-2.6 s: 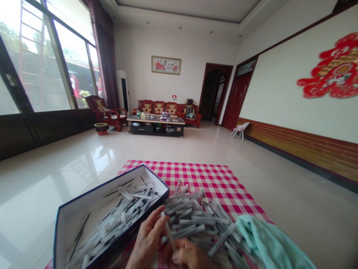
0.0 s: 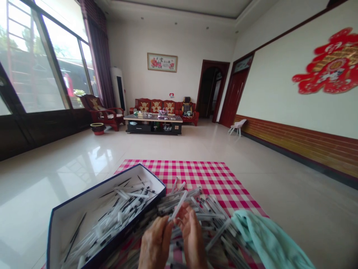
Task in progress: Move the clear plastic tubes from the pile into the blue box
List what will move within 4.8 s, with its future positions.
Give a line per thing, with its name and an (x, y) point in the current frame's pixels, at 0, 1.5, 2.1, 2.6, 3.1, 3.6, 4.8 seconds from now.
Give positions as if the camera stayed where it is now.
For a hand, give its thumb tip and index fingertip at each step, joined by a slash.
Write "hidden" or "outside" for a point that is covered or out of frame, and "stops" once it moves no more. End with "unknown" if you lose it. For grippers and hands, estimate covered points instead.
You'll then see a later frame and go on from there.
clear plastic pen tube: hidden (158, 218) (164, 225) (192, 213) (193, 217) stops
left hand: (170, 223)/(171, 224) (157, 220)/(158, 225) (167, 216)/(166, 225) (177, 230)/(179, 232) (171, 225)/(176, 224) (170, 222)/(172, 228) (170, 220)/(169, 236)
right hand: (194, 210)/(186, 204) (196, 210)/(189, 208) (166, 244)/(163, 243) (191, 212)/(190, 209) (183, 216)/(180, 217) stops

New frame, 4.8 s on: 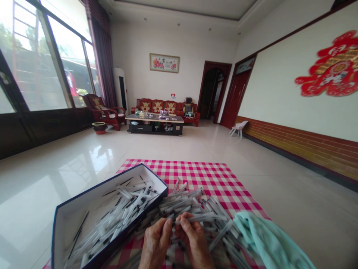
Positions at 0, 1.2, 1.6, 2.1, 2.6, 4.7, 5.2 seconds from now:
clear plastic pen tube: (195, 218) (196, 218) (194, 219) (197, 218) (173, 230) (192, 217) (194, 219)
left hand: (172, 220)/(171, 236) (159, 214)/(160, 209) (170, 224)/(174, 229) (128, 207)/(130, 206) (155, 208)/(154, 204) unknown
right hand: (184, 219)/(183, 217) (184, 218)/(183, 217) (183, 219)/(182, 217) (186, 217)/(185, 214) (175, 237)/(168, 249) (194, 213)/(188, 221) (198, 211)/(192, 212)

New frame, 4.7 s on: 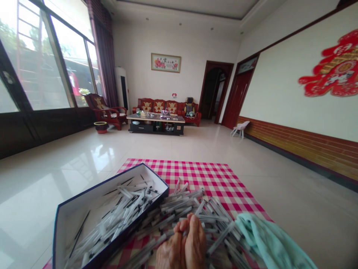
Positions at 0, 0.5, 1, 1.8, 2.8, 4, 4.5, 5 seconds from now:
clear plastic pen tube: (194, 218) (195, 219) (180, 209) (135, 210) hidden hidden hidden hidden
clear plastic pen tube: hidden hidden hidden hidden (177, 217) (194, 234) (195, 218) (193, 219)
right hand: (196, 214)/(189, 222) (199, 212)/(193, 213) unknown

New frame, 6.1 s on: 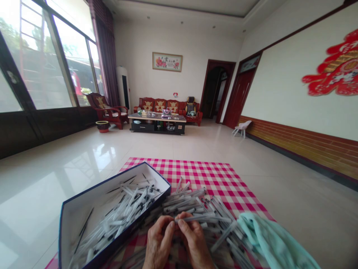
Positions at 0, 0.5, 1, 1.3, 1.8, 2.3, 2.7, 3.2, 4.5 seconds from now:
left hand: (174, 222)/(176, 225) (174, 221)/(177, 223) (173, 219)/(175, 228) (173, 219)/(174, 231) (168, 213)/(169, 222) (148, 202)/(147, 201) (140, 205)/(141, 199) (174, 221)/(178, 223) (144, 204)/(146, 203)

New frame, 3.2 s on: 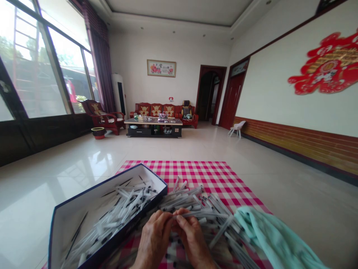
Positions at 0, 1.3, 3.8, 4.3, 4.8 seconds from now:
clear plastic pen tube: (192, 214) (193, 215) (188, 215) (198, 217) (183, 211)
left hand: (171, 218)/(175, 221) (140, 203)/(142, 202) (180, 232)/(185, 232) unknown
right hand: (179, 216)/(179, 212) (182, 216)/(180, 212) (189, 208)/(177, 223) (203, 199)/(196, 205) (184, 212)/(173, 215)

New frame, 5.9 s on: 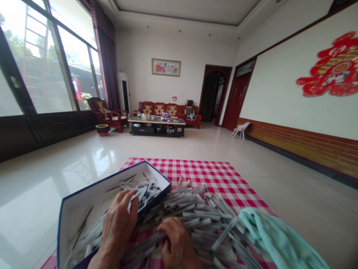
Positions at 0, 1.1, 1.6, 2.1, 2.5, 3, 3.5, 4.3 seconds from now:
clear plastic pen tube: hidden (180, 211) (192, 213) stops
left hand: (135, 197)/(137, 191) (160, 206)/(161, 207) (173, 218)/(174, 217) (170, 217)/(170, 230) (171, 219)/(173, 221) (170, 217)/(172, 219) (169, 216)/(171, 220) (169, 215)/(169, 229)
right hand: (171, 247)/(157, 234) (191, 210)/(193, 206) (183, 213)/(182, 210) stops

